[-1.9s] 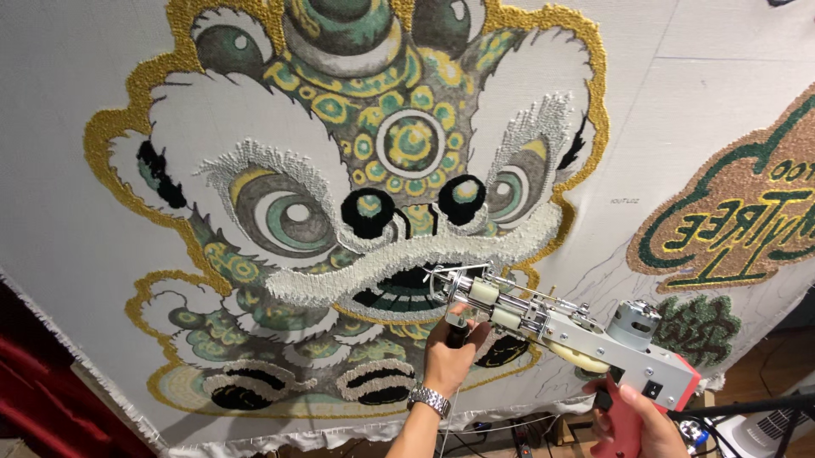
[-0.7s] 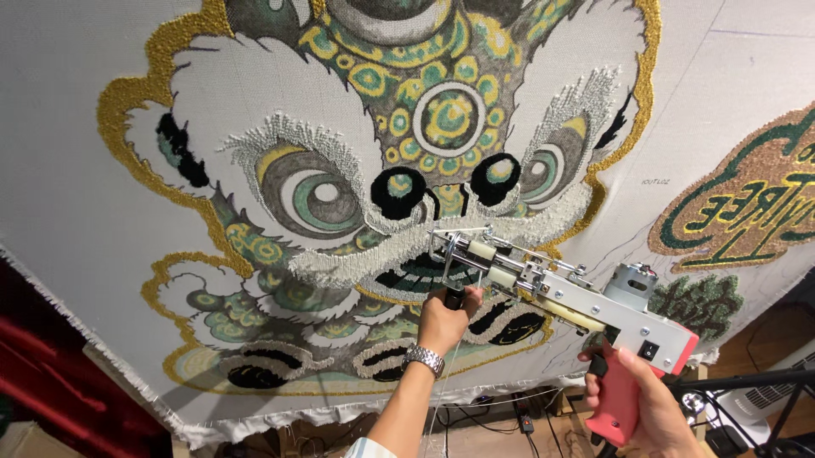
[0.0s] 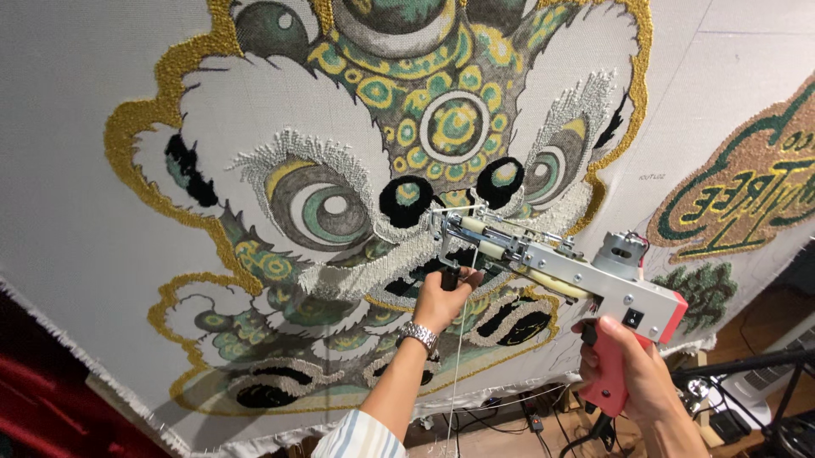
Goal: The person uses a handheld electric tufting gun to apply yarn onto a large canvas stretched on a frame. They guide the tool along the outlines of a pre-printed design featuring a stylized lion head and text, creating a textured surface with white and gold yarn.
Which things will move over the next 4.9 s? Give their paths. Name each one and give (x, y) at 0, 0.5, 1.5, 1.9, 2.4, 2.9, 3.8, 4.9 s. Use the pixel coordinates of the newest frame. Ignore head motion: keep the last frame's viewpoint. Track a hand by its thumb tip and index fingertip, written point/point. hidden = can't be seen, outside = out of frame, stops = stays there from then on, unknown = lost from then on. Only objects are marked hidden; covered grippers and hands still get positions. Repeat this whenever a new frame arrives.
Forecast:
silver and pink tufting gun: (573, 272) (548, 257) (536, 247) (515, 246) (493, 241) (497, 241) (526, 241) (545, 260)
left hand: (473, 283)/(473, 281) (456, 259)/(452, 265) (458, 246)/(453, 256) (455, 237)/(451, 242) (443, 225)/(441, 228) (442, 219)/(442, 220) (454, 235)/(462, 237) (460, 261)/(462, 266)
right hand: (607, 322)/(580, 332) (570, 302)/(548, 313) (551, 289)/(535, 301) (513, 284)/(518, 289) (482, 274)/(489, 294) (484, 273)/(490, 291) (535, 286)/(534, 287) (558, 307)/(547, 306)

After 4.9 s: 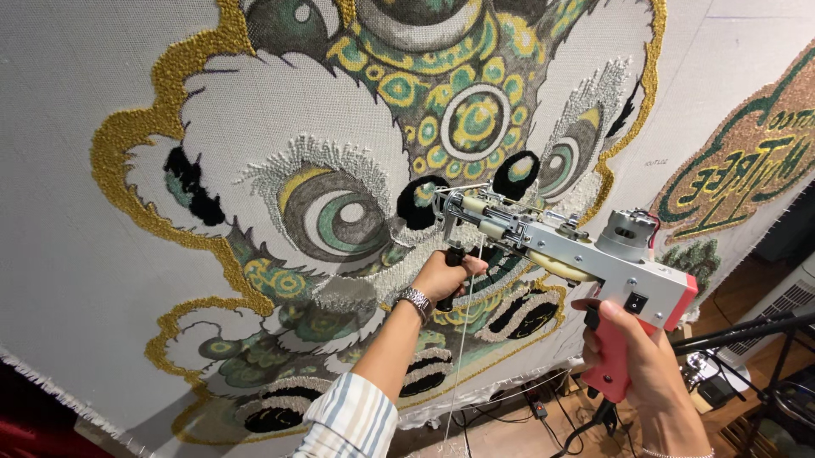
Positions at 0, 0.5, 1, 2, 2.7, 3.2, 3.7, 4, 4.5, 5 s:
silver and pink tufting gun: (578, 256) (569, 249) (541, 239) (522, 232) (557, 239) (594, 247) (578, 254) (571, 250) (555, 238) (524, 233)
left hand: (482, 262)/(484, 267) (476, 259)/(476, 266) (465, 238)/(462, 244) (454, 222)/(449, 227) (477, 237)/(477, 237) (496, 249)/(496, 256) (484, 262)/(485, 264) (482, 259)/(479, 264) (470, 252)/(467, 257) (452, 230)/(452, 234)
right hand: (607, 305)/(587, 304) (597, 297)/(578, 299) (554, 283)/(549, 288) (531, 271)/(528, 278) (580, 284)/(570, 290) (631, 302)/(615, 305) (611, 302)/(588, 310) (603, 295)/(575, 304) (580, 280)/(560, 288) (538, 273)/(529, 283)

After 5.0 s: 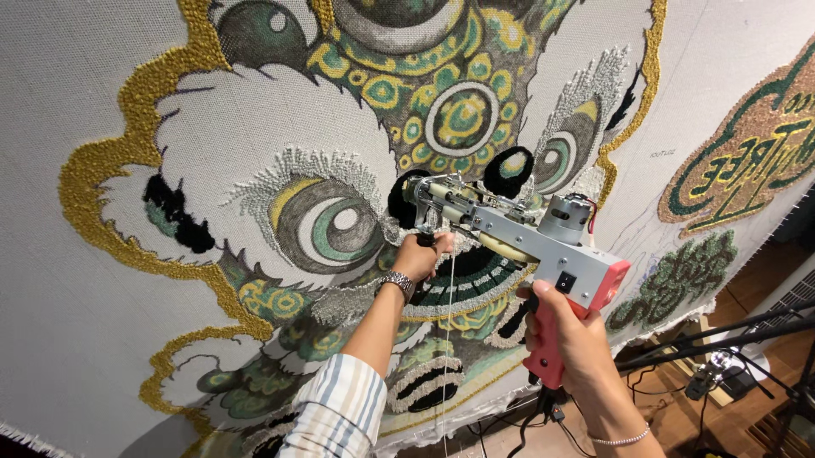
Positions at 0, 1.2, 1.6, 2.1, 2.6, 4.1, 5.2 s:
silver and pink tufting gun: (525, 239) (524, 236) (535, 235) (608, 249) (645, 261) (700, 282) (686, 244)
left hand: (450, 237)/(451, 240) (447, 228)/(447, 231) (460, 236)/(456, 223) (502, 248)/(505, 253) (425, 204)/(413, 196) (586, 291)/(577, 285) (579, 250)/(566, 249)
right hand: (539, 285)/(530, 294) (537, 280)/(529, 293) (556, 283)/(536, 289) (652, 308)/(623, 312) (699, 330)/(639, 324) (759, 331)/(716, 335) (741, 294)/(709, 301)

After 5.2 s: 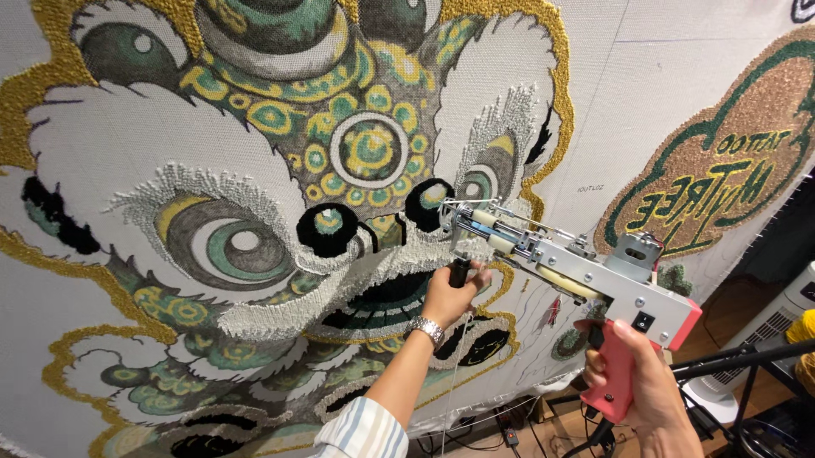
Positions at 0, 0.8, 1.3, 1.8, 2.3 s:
silver and pink tufting gun: (582, 272) (567, 259) (552, 247) (524, 240) (521, 240)
left hand: (487, 274)/(480, 273) (478, 262)/(471, 268) (473, 254)/(467, 260) (459, 240)/(454, 243) (453, 237)/(449, 242)
right hand: (621, 325)/(600, 331) (597, 308)/(584, 307) (569, 297)/(559, 305) (526, 285)/(525, 292) (526, 282)/(513, 297)

